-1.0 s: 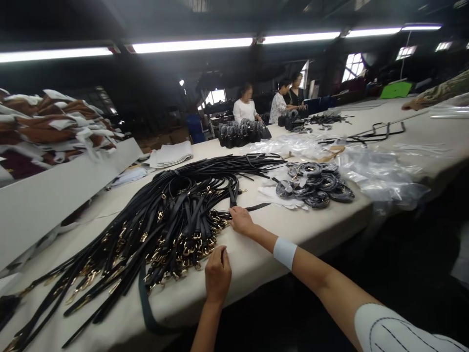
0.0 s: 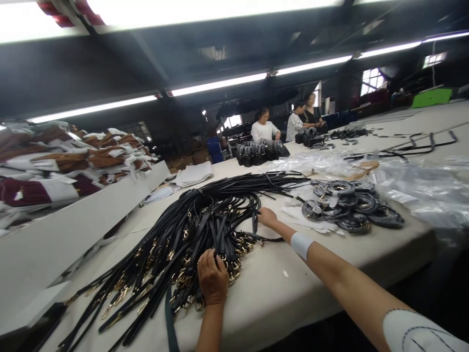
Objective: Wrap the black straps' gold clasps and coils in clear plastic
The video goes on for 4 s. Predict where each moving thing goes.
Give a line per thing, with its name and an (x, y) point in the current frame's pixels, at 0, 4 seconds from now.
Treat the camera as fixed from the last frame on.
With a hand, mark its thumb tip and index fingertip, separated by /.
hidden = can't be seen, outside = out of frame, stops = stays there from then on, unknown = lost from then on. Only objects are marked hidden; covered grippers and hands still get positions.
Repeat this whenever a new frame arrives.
short black strap with gold buckle and clasp: (256, 217) (286, 235)
left hand: (217, 257)/(214, 249) (170, 225)/(165, 224)
right hand: (252, 214)/(254, 215) (263, 246)/(262, 248)

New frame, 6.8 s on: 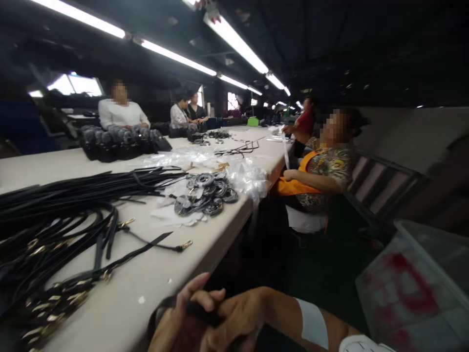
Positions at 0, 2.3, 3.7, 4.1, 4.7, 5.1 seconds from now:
long black strap: (192, 311) (197, 302) (259, 287) (244, 298) (194, 288) (235, 278)
right hand: (213, 339)/outside (264, 260)/(254, 262) (314, 265)/(309, 258) (309, 261)/(306, 258) (256, 264)/(250, 262) (239, 272)/(235, 294)

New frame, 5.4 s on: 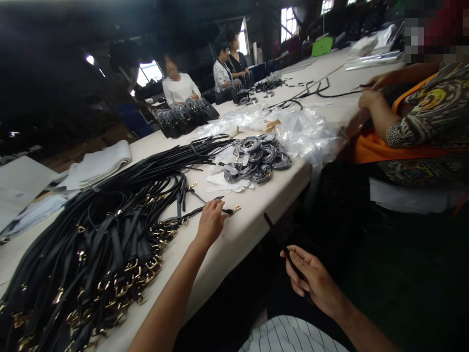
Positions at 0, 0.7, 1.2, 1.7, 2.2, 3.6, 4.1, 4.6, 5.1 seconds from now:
long black strap: (288, 255) (244, 244) (229, 231) (254, 215) (277, 234) (261, 238) (258, 242) (256, 246) (254, 253)
short black strap with gold buckle and clasp: (210, 204) (211, 255) (199, 294) (185, 280) (190, 281) hidden hidden (209, 305) (209, 295)
left hand: (226, 213)/(228, 205) (233, 276)/(243, 264) (226, 329)/(232, 312) (179, 300)/(179, 294) (178, 284)/(177, 275) unknown
right hand: (289, 249)/(284, 257) (244, 248)/(242, 263) (220, 226)/(213, 232) (241, 224)/(237, 219) (263, 245)/(258, 245) (247, 252)/(253, 266) unknown

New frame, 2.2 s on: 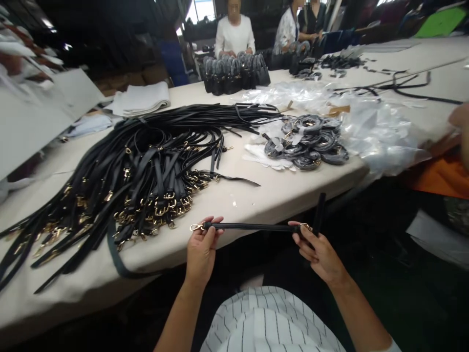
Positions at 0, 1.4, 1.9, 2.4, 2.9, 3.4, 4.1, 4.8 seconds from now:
long black strap: (318, 221) (301, 219) (299, 221) (297, 223) (290, 229) (290, 224) (298, 213) (334, 212)
short black strap with gold buckle and clasp: (253, 227) hidden hidden (299, 254) (288, 245) (275, 236) (262, 233) (263, 238)
right hand: (299, 225)/(289, 223) (288, 226)/(282, 239) unknown

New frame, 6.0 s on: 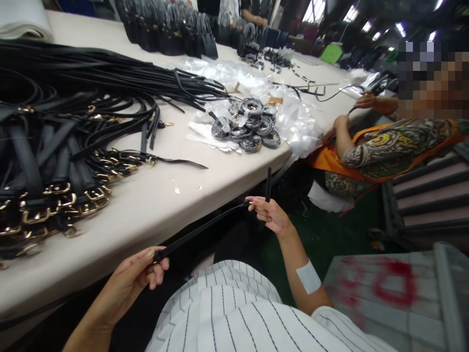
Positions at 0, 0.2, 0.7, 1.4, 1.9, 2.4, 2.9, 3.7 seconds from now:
long black strap: (268, 191) (269, 189) (241, 202) (216, 213) (203, 236) (227, 211) (218, 215) (209, 233)
short black strap with gold buckle and clasp: (202, 229) (200, 229) (194, 235) (219, 214) (198, 240) (187, 236) (183, 247) (182, 254)
left hand: (158, 252)/(167, 251) (154, 254)/(163, 253) (166, 250)/(176, 247) (184, 251)/(190, 242) (203, 221)/(209, 211) (193, 219)/(195, 213) (189, 224)/(198, 222) (183, 227)/(191, 231)
right hand: (254, 201)/(247, 199) (252, 204)/(247, 202) (228, 219)/(226, 229) (212, 235)/(196, 239) (203, 261)/(191, 272) (227, 219)/(208, 224) (223, 221)/(211, 212) (218, 234)/(214, 245)

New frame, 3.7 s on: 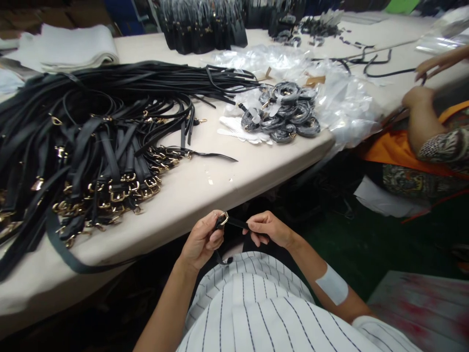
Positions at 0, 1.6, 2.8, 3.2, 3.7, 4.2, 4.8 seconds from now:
long black strap: (240, 224) (224, 205) (238, 214) (234, 212) (220, 218) (220, 220) (234, 229)
short black strap with gold buckle and clasp: (217, 240) (242, 215) (226, 231) (223, 228) (231, 237) (232, 235) (237, 233)
left hand: (217, 216)/(224, 219) (209, 190)/(215, 192) (216, 206)/(226, 205) (214, 208)/(227, 204) (232, 218)/(236, 207) (234, 222)/(237, 211) (244, 226)/(249, 224)
right hand: (248, 225)/(245, 236) (231, 217)/(231, 207) (265, 217)/(253, 197) (265, 212)/(254, 198) (261, 215)/(251, 200) (265, 212)/(255, 199) (237, 228)/(234, 218)

